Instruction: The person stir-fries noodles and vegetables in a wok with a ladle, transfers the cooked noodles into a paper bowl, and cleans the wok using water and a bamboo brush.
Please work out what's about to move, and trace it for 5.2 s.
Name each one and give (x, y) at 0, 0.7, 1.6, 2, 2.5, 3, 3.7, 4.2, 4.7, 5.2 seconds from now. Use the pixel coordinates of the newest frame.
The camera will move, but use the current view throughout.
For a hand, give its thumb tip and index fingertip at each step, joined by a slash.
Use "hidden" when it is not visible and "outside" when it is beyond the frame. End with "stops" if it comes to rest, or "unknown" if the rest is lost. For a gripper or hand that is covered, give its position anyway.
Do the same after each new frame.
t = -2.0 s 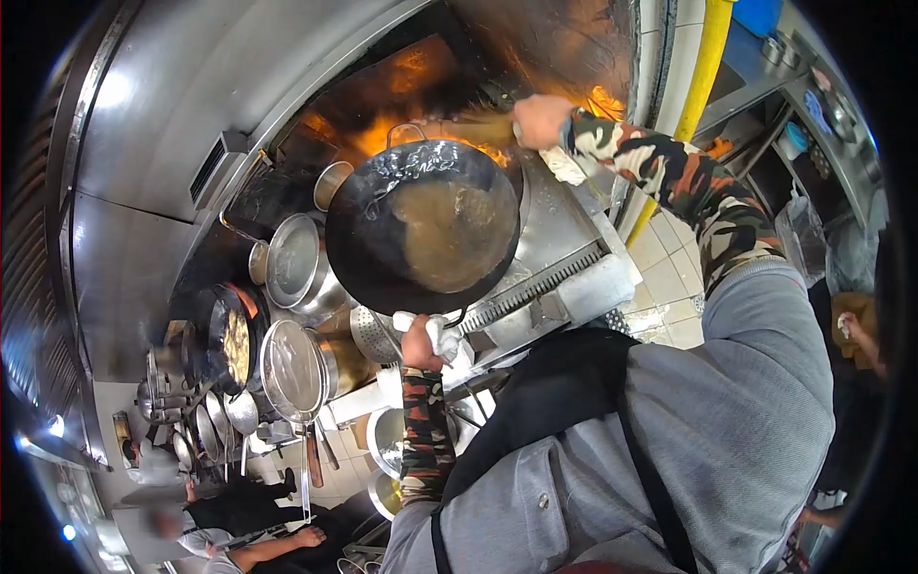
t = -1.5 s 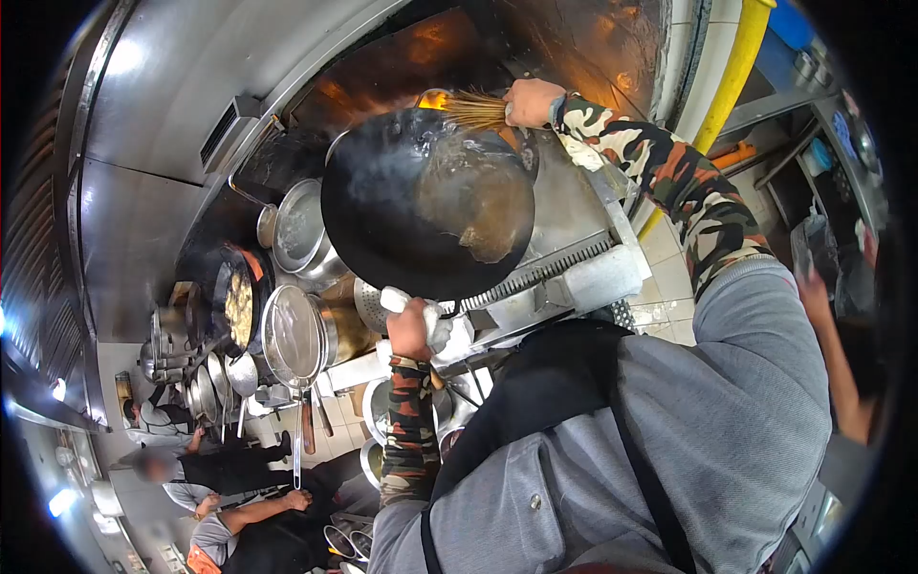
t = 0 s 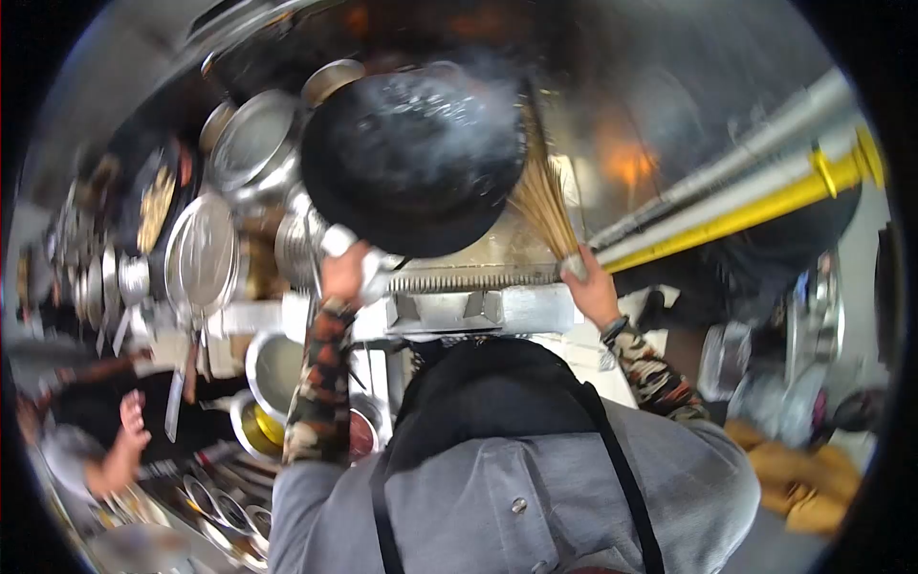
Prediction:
black wok: (413, 164) (423, 149) stops
bamboo wok brush: (548, 212) (477, 264) (477, 264) (477, 264) (477, 264) (477, 264) (534, 237) (439, 159) (349, 193) (357, 185)
white cloth: (356, 258) (374, 292) (321, 359) (357, 347) (335, 349) (290, 354) (408, 269) (432, 239) (429, 235) (436, 242)
long-handled steel ladle: (310, 280) (317, 255) (277, 153) (341, 132) (421, 143) (313, 252) (316, 269) stops
left hand: (363, 267)/(364, 250) (363, 265)/(389, 267) (324, 365)/(349, 337) (354, 343)/(373, 327) (339, 350)/(356, 337) (290, 353)/(308, 324) (393, 242)/(414, 246) (437, 227)/(446, 230) (441, 253)/(435, 238) (442, 237)/(447, 239)
right hand: (565, 274)/(584, 246) (335, 327)/(344, 343) (281, 155)/(276, 169) (378, 142)/(352, 163) (478, 233)/(474, 208) (319, 306)/(324, 310) (561, 296)/(576, 266) (550, 197)/(548, 152) (426, 202)/(412, 186) (439, 204)/(424, 179)

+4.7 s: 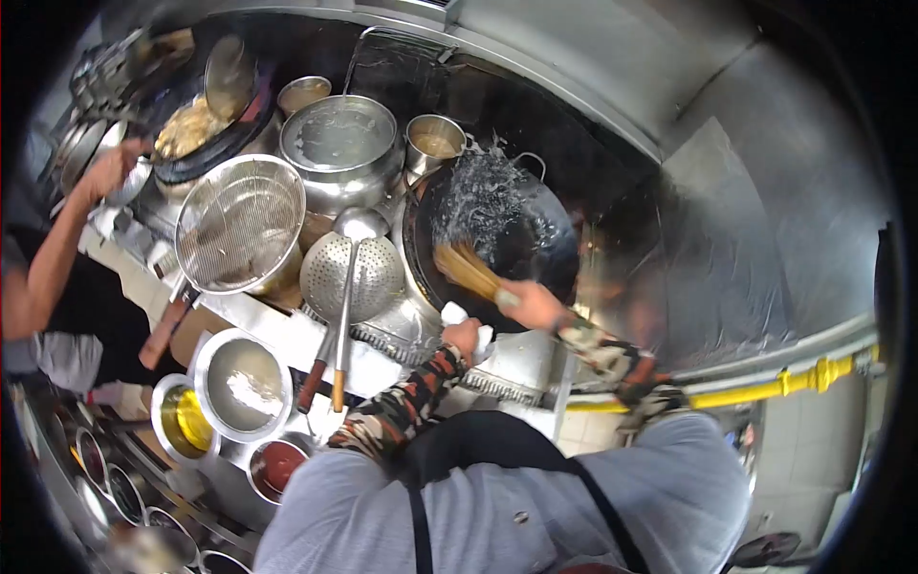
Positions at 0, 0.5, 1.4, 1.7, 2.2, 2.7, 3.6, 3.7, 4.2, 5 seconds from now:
black wok: (496, 241) (488, 243) (499, 249) (498, 249) (499, 248) (498, 249) (486, 254) (483, 257) (487, 255) (538, 264)
bamboo wok brush: (476, 276) (488, 273) (485, 196) (546, 268) (557, 255) (582, 248) (599, 362) (633, 343) (644, 301) (614, 319)
white cloth: (470, 330) (463, 338) (471, 343) (474, 344) (470, 346) (469, 347) (421, 345) (413, 340) (398, 319) (449, 323)
left hand: (475, 351)/(474, 335) (474, 335)/(476, 339) (480, 335)/(491, 340) (487, 330)/(495, 335) (486, 329)/(496, 338) (488, 333)/(498, 341) (452, 336)/(456, 342) (443, 334)/(446, 340) (436, 333)/(428, 334) (497, 356)/(492, 330)
right hand: (505, 309)/(496, 288) (514, 315)/(506, 287) (480, 235)/(484, 214) (560, 288)/(557, 272) (563, 275)/(566, 268) (565, 277)/(561, 265) (579, 376)/(565, 346) (607, 363)/(603, 331) (619, 315)/(624, 295) (539, 333)/(558, 322)

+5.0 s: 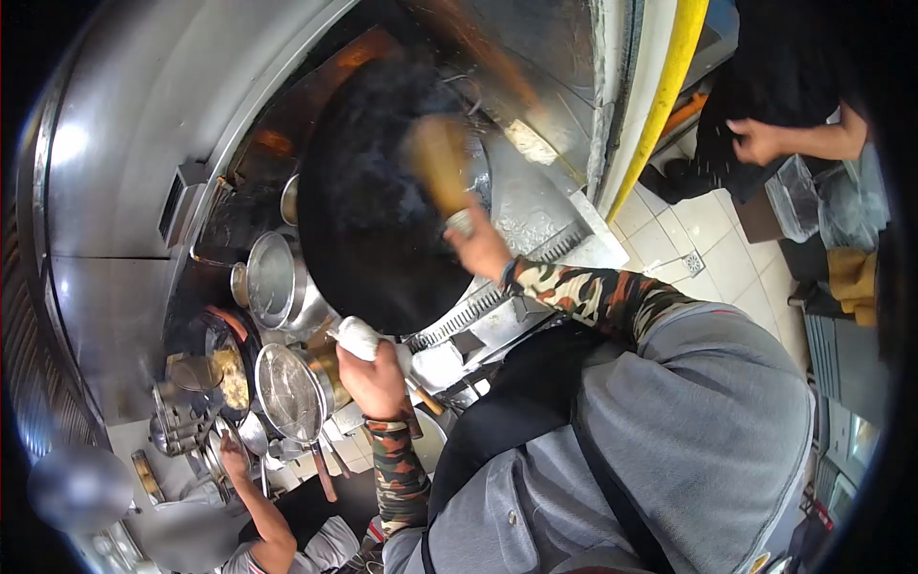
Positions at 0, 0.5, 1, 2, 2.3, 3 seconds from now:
black wok: (390, 201) (401, 220) (398, 201) stops
bamboo wok brush: (445, 175) (331, 71) (378, 280) (490, 162) (390, 219) (510, 193)
white cloth: (364, 342) (406, 329) (439, 296) (427, 353) stops
left hand: (380, 345)/(362, 334) (393, 322)/(403, 320) (416, 286)/(431, 281) (443, 354)/(400, 352) (444, 344)/(395, 352) (518, 485)/(503, 483)
right hand: (446, 242)/(461, 205) (376, 91)/(366, 55) (421, 286)/(414, 271) (522, 230)/(526, 184) (462, 237)/(443, 203) (546, 243)/(552, 207)

